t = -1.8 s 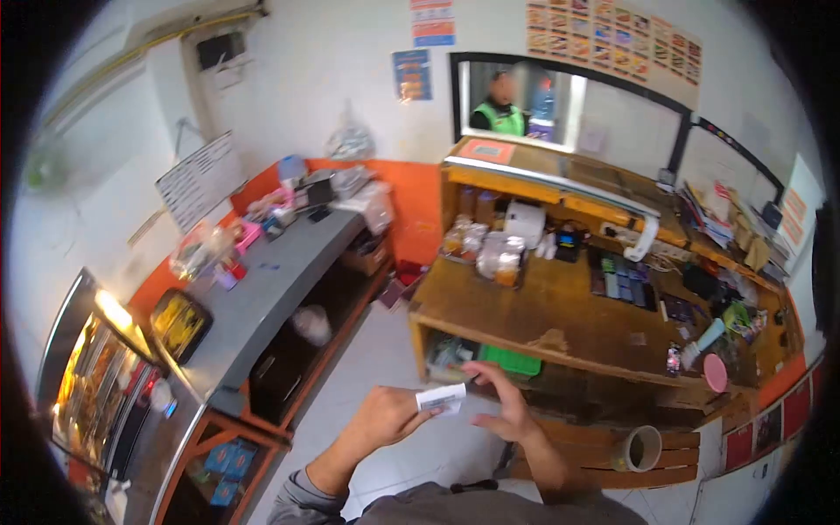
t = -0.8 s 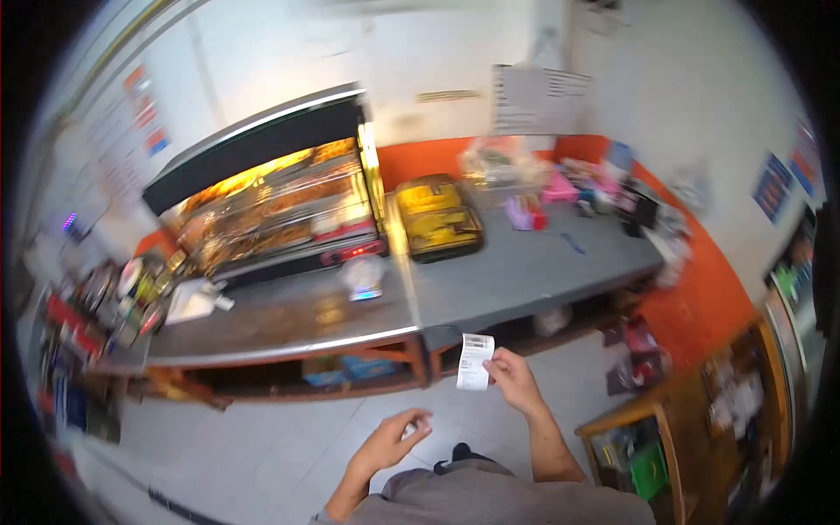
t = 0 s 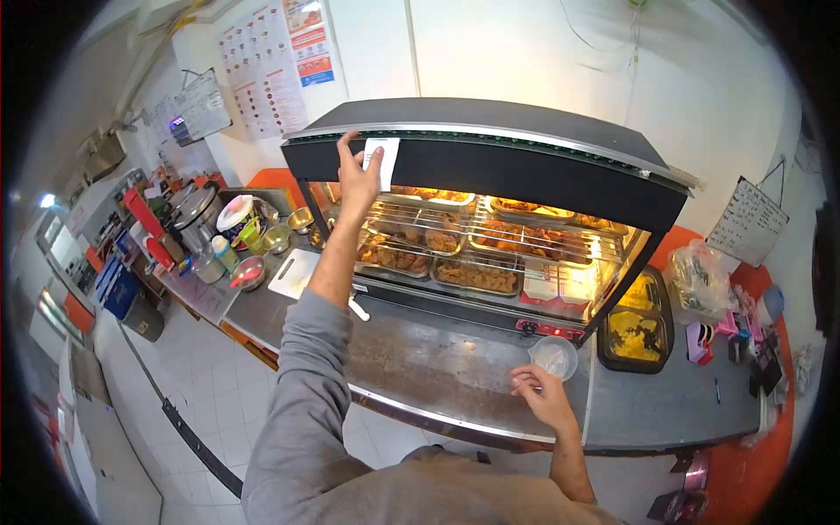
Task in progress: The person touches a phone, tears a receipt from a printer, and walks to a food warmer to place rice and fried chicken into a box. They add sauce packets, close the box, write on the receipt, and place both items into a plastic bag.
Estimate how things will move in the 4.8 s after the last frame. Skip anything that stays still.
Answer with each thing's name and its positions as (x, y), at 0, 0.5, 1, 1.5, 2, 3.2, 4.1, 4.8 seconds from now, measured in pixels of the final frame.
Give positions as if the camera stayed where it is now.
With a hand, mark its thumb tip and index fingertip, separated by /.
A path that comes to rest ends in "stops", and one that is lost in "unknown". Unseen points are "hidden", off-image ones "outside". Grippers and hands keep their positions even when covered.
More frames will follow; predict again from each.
white paper receipt: (381, 163) (390, 161) (404, 149) stops
sliding glass warmer door: (545, 256) (545, 256) (545, 256) (545, 256) (545, 256) (533, 251) (435, 233) (435, 233)
left hand: (378, 149)/(362, 135) (386, 148)/(384, 140) (419, 150)/(406, 130) (518, 345)/(516, 333) (392, 379)/(388, 376) (434, 384)/(437, 373) (436, 385)/(436, 376) (427, 383)/(426, 373)
right hand: (517, 383)/(515, 375) (555, 356)/(555, 353) (570, 368)/(570, 366) (554, 325)/(542, 321) (429, 331)/(402, 329) (602, 289)/(622, 287) (566, 303)/(572, 303) (525, 289)/(554, 288)

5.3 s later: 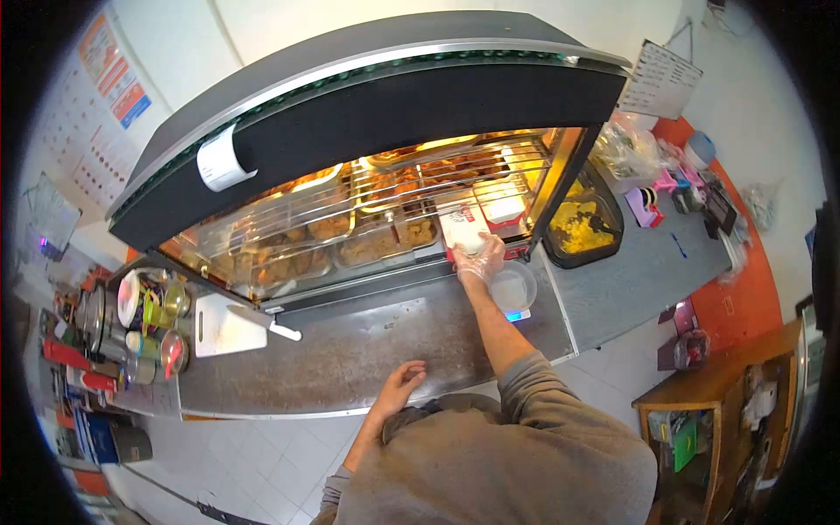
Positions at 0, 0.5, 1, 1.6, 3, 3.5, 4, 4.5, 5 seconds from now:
white and red takeout box: (463, 230) (452, 227) (423, 312) (406, 343) (411, 350) stops
left hand: (423, 374)/(422, 362) (438, 248)/(444, 265) (415, 331)/(418, 328) (408, 371)/(399, 350) (423, 354)/(418, 368) (419, 347)/(421, 361) (396, 352)/(387, 355) (396, 351)/(376, 353) (414, 365)/(389, 361)
right hand: (460, 245)/(482, 235) (481, 236)/(484, 241) (475, 343)/(476, 337) (416, 364)/(419, 359) (601, 400)/(598, 399) (603, 397)/(599, 395) (583, 384)/(581, 384) stops

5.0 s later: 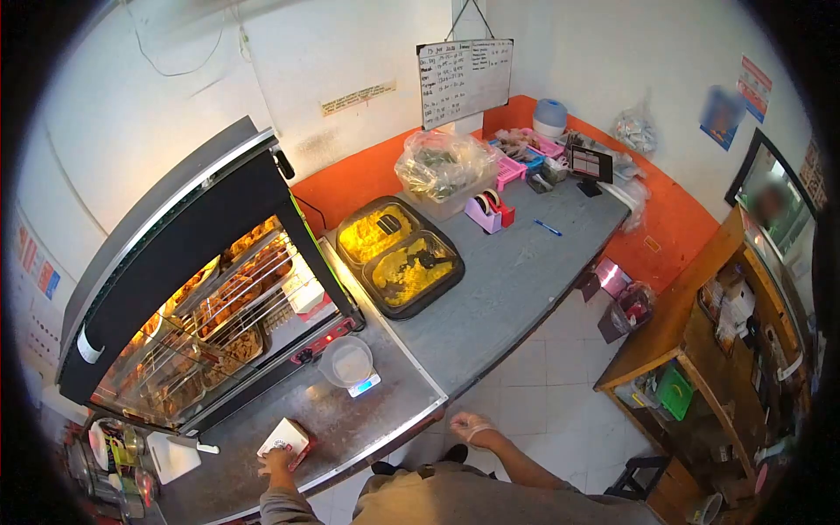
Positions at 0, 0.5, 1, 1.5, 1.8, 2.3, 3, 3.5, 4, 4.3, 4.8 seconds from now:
white and red takeout box: (286, 444) (286, 444) (286, 444) (293, 448) (297, 446) (289, 446) (293, 432) (286, 426) (286, 425) (281, 430) (272, 431)
left hand: (294, 452)/(278, 453) (297, 458)/(279, 455) (291, 459)/(277, 461) (299, 460)/(295, 456) (311, 455)/(311, 459) (296, 456)/(302, 457) (301, 446)/(306, 444) (297, 451)/(269, 433) (295, 450)/(274, 425) (265, 428)/(266, 418) (248, 423)/(239, 423)
right hand: (452, 427)/(453, 423) (436, 426)/(438, 420) (428, 429)/(430, 423) (361, 449)/(363, 443) (321, 459)/(324, 461) (305, 450)/(313, 447) (315, 436)/(319, 441) (296, 436)/(303, 432) (307, 441)/(314, 434) (309, 446)/(314, 442) (292, 421)/(294, 419)

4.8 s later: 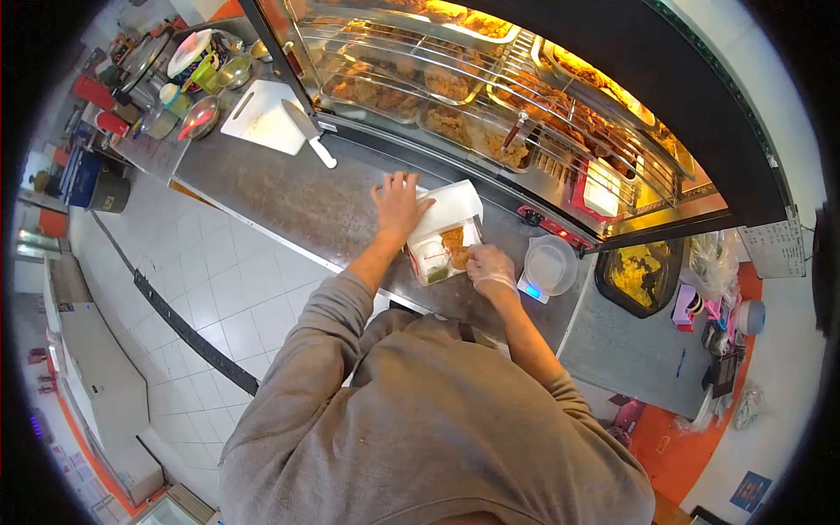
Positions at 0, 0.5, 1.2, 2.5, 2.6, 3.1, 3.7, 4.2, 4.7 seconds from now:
orange sauce packet: (454, 244) (450, 237) (457, 257) hidden hidden (486, 301) stops
clear packet of green sauce: (434, 265) (434, 265) (442, 265) (509, 283) stops
left hand: (430, 205)/(419, 193) (423, 283)/(414, 265) (428, 268)/(422, 256) (423, 270)/(426, 229) (421, 273)/(424, 230) (440, 272)/(445, 236) (434, 275)/(438, 243) (434, 271)/(432, 237) (430, 271)/(427, 236)
right hand: (473, 256)/(474, 255) (454, 243)/(460, 238) (462, 238)/(465, 234) (452, 253)/(456, 247) (454, 250)/(457, 244) (597, 160)/(590, 145) (534, 95)/(544, 92) (534, 129)/(542, 113) (453, 250)/(451, 231)

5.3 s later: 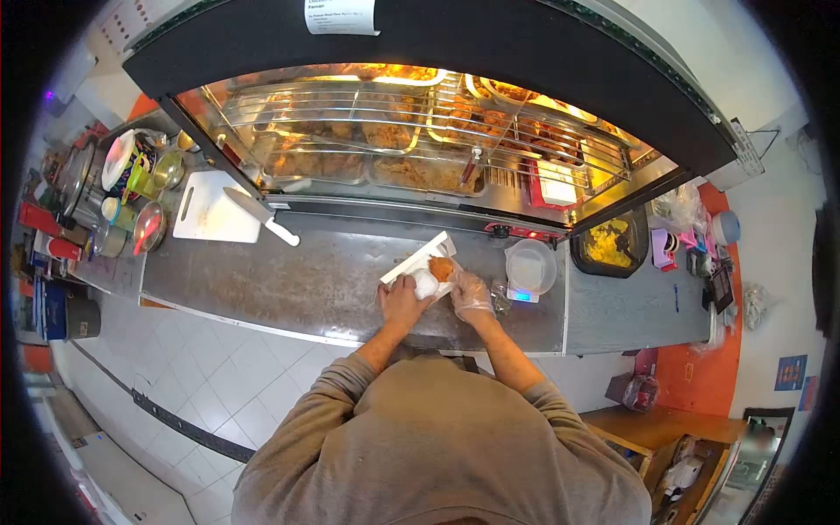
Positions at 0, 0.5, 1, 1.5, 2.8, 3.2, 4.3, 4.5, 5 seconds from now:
white and red takeout box: (423, 273) (427, 271) (431, 274) (434, 270) (420, 269) (420, 258) (432, 267) (440, 273) (439, 271)
fried chicken piece: (441, 268) (447, 261) (517, 195) hidden hidden hidden hidden hidden hidden
fried chicken drumstick: hidden hidden hidden hidden (449, 251) (425, 246) (461, 273) stops
metal tray of fried chicken: (525, 97) (525, 97) (525, 97) (525, 97) (525, 97) (525, 97) (536, 100) (529, 95) (599, 174)
left hand: (430, 300)/(412, 280) (417, 307)/(416, 286) (421, 322)/(411, 306) (421, 308)/(401, 283) (401, 291)/(387, 268) (397, 288)/(389, 266) (427, 288)/(409, 274) (442, 299)/(423, 283) (550, 246)/(545, 226)
right hand: (459, 286)/(456, 279) (437, 264)/(440, 257) (496, 201)/(507, 185) (559, 157)/(557, 152) (466, 259)/(469, 255) (440, 248)/(449, 247) (567, 131)/(577, 107) (549, 125)/(553, 102) (620, 230)/(624, 225)

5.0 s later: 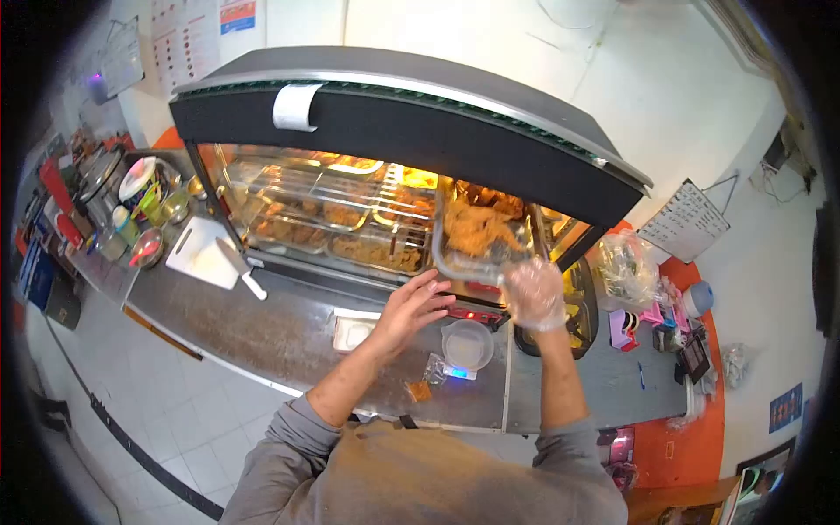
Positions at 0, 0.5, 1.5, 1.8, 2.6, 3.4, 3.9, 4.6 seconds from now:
metal tray of fried chicken: (486, 234) (483, 252) stops
fried chicken piece: (499, 234) (499, 234) (490, 260) (502, 280) (496, 288) stops
fried chicken piece: hidden (499, 218) (499, 218) (499, 218) (512, 221) (503, 267) stops
fried chicken piece: hidden (466, 219) (466, 219) (466, 219) (466, 219) (470, 223) (494, 226) (491, 239)
left hand: (433, 293)/(439, 281) (444, 307)/(440, 303) stops
right hand: (510, 282)/(510, 275) (504, 323)/(499, 306) (495, 249)/(481, 241) (518, 265)/(505, 265) (512, 237)/(506, 225) (488, 243)/(480, 227) (495, 229)/(494, 215) (510, 228)/(498, 219)

